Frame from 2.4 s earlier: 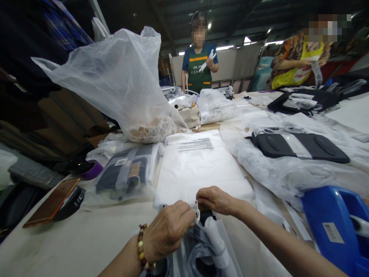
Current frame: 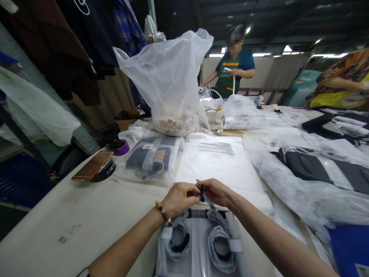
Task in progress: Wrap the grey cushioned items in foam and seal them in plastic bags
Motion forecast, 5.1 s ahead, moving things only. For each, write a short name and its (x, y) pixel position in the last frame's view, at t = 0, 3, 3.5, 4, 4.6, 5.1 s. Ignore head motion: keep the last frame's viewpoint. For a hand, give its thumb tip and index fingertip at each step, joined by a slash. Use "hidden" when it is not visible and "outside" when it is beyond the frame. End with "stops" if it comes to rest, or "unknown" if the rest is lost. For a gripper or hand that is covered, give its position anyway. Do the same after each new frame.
dark cushioned bag with coiled straps: (199, 250) outside stops
small clear plastic bag: hidden outside outside outside (209, 269) (208, 246)
right hand: (194, 178)/(196, 189) outside outside outside (241, 270)/(235, 258) (222, 243)/(218, 231)

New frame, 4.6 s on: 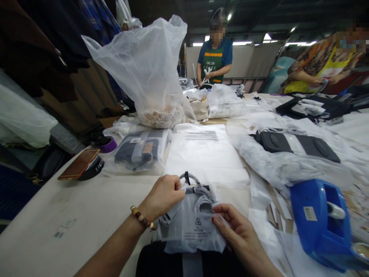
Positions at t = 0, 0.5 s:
small clear plastic bag: (193, 223) (194, 212)
left hand: (179, 193)/(177, 195) (189, 207)/(189, 213)
right hand: (216, 218)/(214, 214) (205, 207)/(202, 199)

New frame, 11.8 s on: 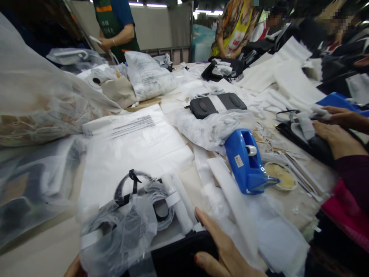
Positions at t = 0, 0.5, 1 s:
dark cushioned bag with coiled straps: (147, 242) (147, 252) outside
white foam strip: (234, 202) (219, 185) outside
right hand: (203, 251)/(200, 211) (214, 240)/(213, 209) outside

